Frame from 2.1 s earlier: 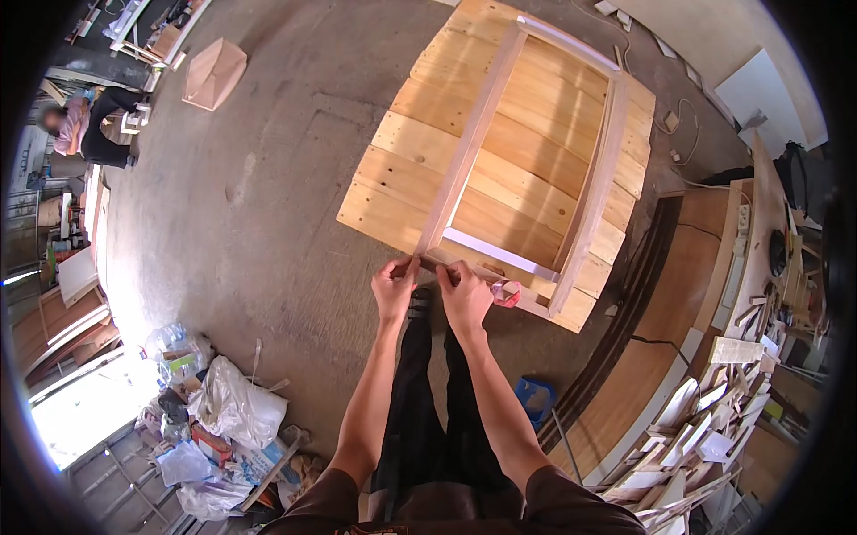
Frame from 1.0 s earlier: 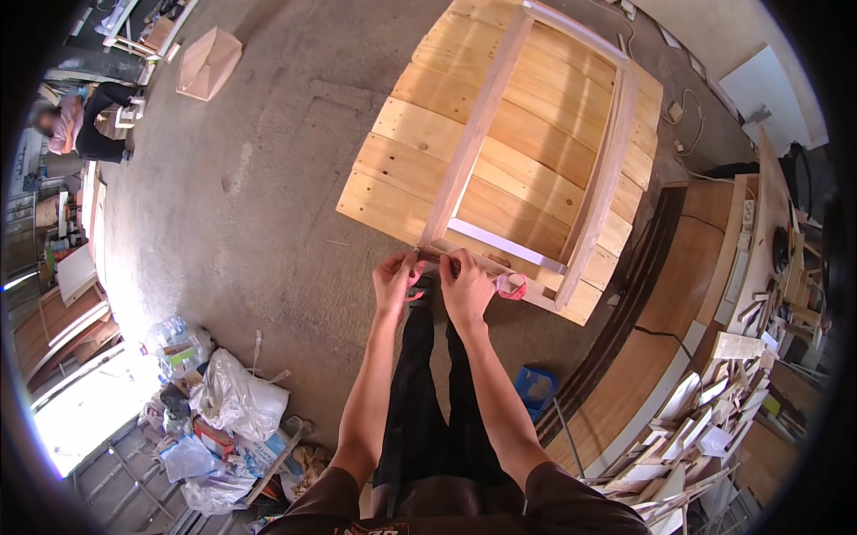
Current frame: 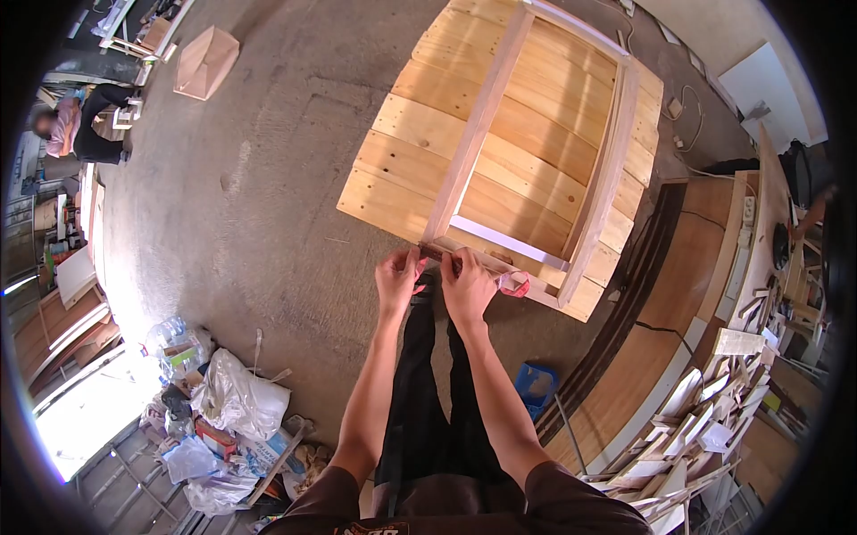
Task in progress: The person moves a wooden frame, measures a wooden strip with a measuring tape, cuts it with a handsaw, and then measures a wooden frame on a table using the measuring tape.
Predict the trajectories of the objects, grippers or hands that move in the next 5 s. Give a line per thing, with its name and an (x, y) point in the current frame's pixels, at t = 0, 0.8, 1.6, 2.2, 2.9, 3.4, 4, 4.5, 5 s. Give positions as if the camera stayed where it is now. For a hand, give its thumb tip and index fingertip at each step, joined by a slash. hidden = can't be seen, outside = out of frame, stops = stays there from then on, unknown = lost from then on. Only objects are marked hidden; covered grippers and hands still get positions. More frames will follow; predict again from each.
pink measuring tape: (508, 282) (508, 281) (510, 281) (455, 260) (492, 281) stops
right hand: (448, 256)/(455, 262) (449, 254)/(458, 260) (445, 257)/(455, 264) (474, 266)/(488, 275) (544, 311)/(548, 311) (561, 309)/(566, 306) (558, 313)/(560, 311) stops

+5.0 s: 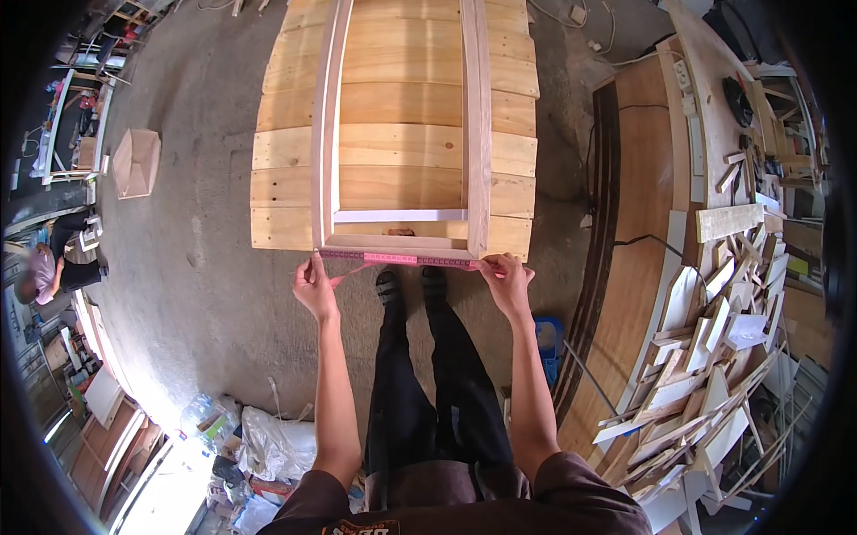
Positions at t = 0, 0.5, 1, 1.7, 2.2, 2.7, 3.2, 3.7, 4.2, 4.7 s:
left hand: (314, 255)/(319, 259) (317, 254)/(318, 258) (313, 256)/(317, 257) (317, 256)/(319, 259) (314, 256)/(315, 256) (314, 255)/(317, 257) (313, 255)/(318, 256) (313, 255)/(317, 257) (314, 256)/(317, 258) (299, 269)/(302, 269)

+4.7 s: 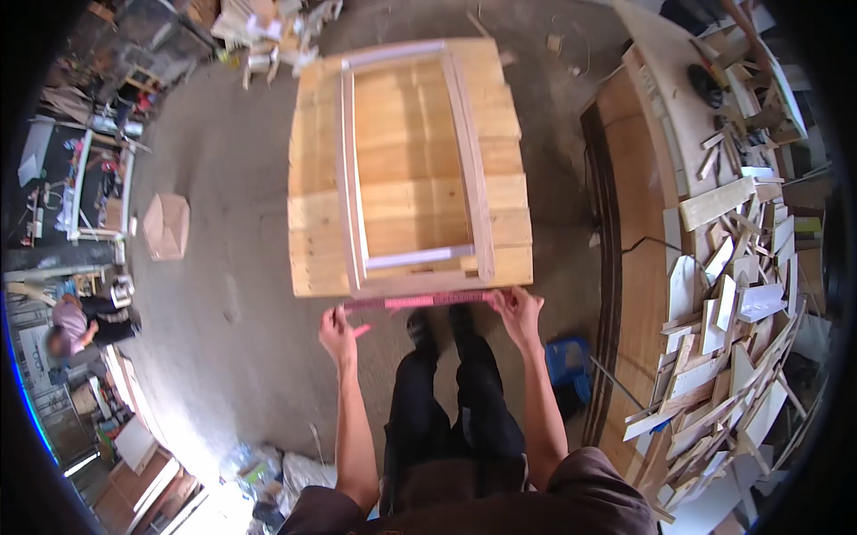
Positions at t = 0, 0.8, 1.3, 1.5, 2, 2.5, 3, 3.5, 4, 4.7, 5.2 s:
pink measuring tape: (412, 301) (225, 275) (234, 248) (252, 204) (323, 143) (343, 148) (341, 160) (342, 155) (341, 153) (342, 169) (341, 182)
left hand: (340, 308)/(342, 309) (174, 212)/(182, 214) (193, 161)/(200, 155) (217, 130)/(227, 125) (323, 74)/(328, 75) (342, 76)/(342, 76) (342, 73)/(342, 68) (340, 75)/(339, 73) (340, 74)/(340, 73) (343, 242)/(359, 240) (348, 243)/(356, 245)
right hand: (493, 295)/(500, 297) (325, 371)/(337, 378) (318, 354)/(317, 363) (319, 312)/(322, 321) (328, 246)/(324, 261) (350, 237)/(349, 251) (346, 253)/(347, 272) (353, 257)/(353, 272) (354, 256)/(357, 261) (354, 256)/(367, 273) (352, 261)/(370, 282)

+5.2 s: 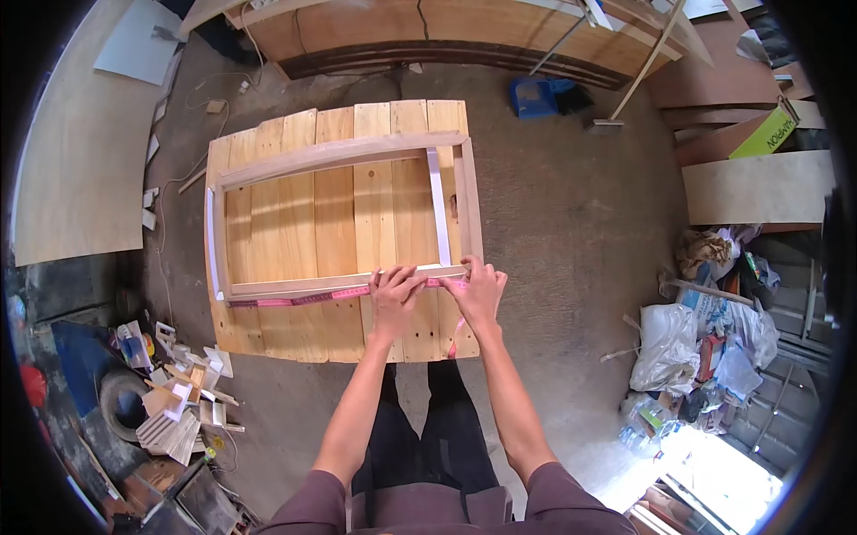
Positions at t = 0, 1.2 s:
right hand: (441, 280)/(465, 260) (482, 277)/(485, 278)

